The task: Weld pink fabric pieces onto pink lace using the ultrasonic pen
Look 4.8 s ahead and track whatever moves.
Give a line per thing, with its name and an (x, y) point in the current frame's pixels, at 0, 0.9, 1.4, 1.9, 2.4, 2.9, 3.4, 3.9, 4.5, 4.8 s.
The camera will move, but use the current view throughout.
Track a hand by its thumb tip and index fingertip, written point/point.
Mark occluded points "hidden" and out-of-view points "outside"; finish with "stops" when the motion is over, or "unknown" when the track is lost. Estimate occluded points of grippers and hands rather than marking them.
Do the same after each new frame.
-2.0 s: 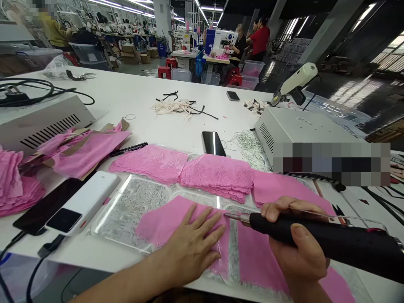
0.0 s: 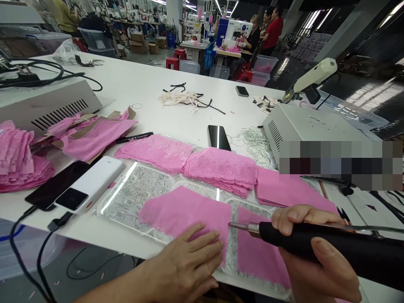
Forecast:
black ultrasonic welding pen: (328, 245) (324, 252) (291, 224) (262, 199) (236, 176) (255, 187) (230, 177) (209, 170) (200, 173) (203, 171)
left hand: (213, 278)/(225, 257) (219, 284)/(225, 259) (220, 293)/(221, 261) (171, 236)/(176, 215) (192, 240)/(192, 215) (195, 238)/(196, 213) (196, 241)/(196, 214) (196, 240)/(194, 216) stops
right hand: (319, 239)/(308, 225) (325, 254)/(309, 232) unknown

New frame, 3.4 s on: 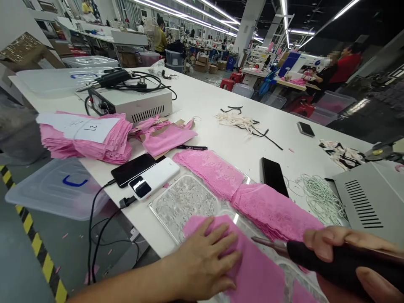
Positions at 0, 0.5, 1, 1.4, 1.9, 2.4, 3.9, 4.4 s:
black ultrasonic welding pen: (340, 255) (303, 227) (287, 225) (293, 224) (323, 236) (349, 254) (388, 284) (336, 263)
left hand: (239, 290)/(241, 254) (242, 290)/(240, 256) (242, 293)/(239, 258) (242, 291)/(239, 257) (242, 293)/(241, 254) (230, 285)/(232, 248) (227, 278)/(231, 249) (219, 282)/(222, 249)

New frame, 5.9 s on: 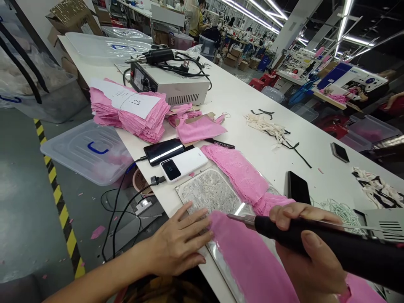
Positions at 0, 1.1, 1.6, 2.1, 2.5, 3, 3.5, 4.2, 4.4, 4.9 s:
black ultrasonic welding pen: (319, 243) (296, 233) (292, 237) (290, 235) (310, 243) hidden hidden hidden outside outside
left hand: (207, 259)/(213, 235) (202, 263)/(210, 237) (202, 264)/(209, 238) (202, 264)/(210, 238) (199, 260)/(208, 237) outside outside outside outside outside
right hand: (305, 229)/(306, 222) (278, 219)/(279, 214) (274, 225)/(277, 218) (274, 224)/(278, 218) (295, 230)/(295, 220) unknown

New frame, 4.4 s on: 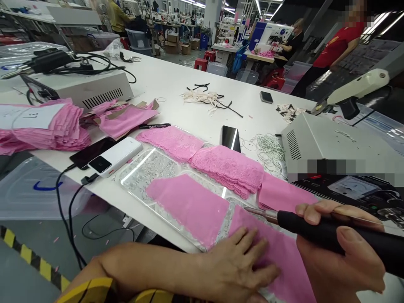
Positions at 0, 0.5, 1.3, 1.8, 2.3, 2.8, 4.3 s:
black ultrasonic welding pen: (335, 236) (316, 228) (314, 226) (319, 234) (316, 236) (322, 237) (388, 277)
left hand: outside/(278, 264) outside/(282, 273) outside/(281, 272) outside/(267, 292) (226, 275)/(233, 266) (226, 276)/(235, 264) (218, 274)/(235, 271)
right hand: (336, 231)/(338, 217) (322, 225)/(322, 216) (312, 218)/(314, 212) (322, 228)/(319, 219) (316, 230)/(312, 218) (321, 233)/(315, 222) (388, 270)/(364, 247)

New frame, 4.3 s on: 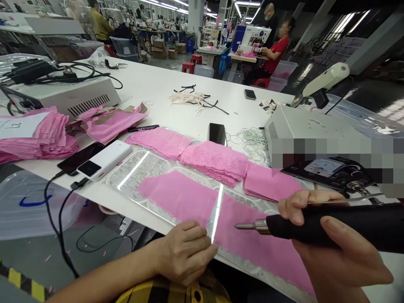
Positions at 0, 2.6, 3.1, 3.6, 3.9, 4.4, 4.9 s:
black ultrasonic welding pen: (330, 225) outside outside outside outside outside outside
left hand: (207, 255)/(222, 249) (287, 272)/(289, 243) (287, 270)/(290, 243) (286, 270)/(289, 244) (287, 270)/(289, 244) (285, 269)/(290, 244) (286, 273)/(288, 244)
right hand: (328, 218)/(315, 206) outside outside outside outside outside outside

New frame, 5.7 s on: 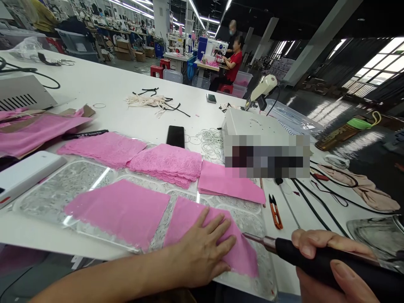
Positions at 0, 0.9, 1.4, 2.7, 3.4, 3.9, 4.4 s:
black ultrasonic welding pen: (335, 268) (315, 239) (304, 230) (273, 219) (260, 211) (248, 208) (260, 219)
left hand: (231, 269)/(236, 239) (234, 270)/(235, 238) (234, 270)/(234, 238) (182, 240)/(187, 218) (181, 240)/(183, 215) (172, 247)/(177, 223) (151, 264)/(162, 248)
right hand: (330, 256)/(333, 247) (303, 231)/(305, 221) (288, 220)/(291, 210) (260, 209)/(264, 200) (251, 203)/(253, 195) (242, 201)/(245, 195) (274, 213)/(276, 206)

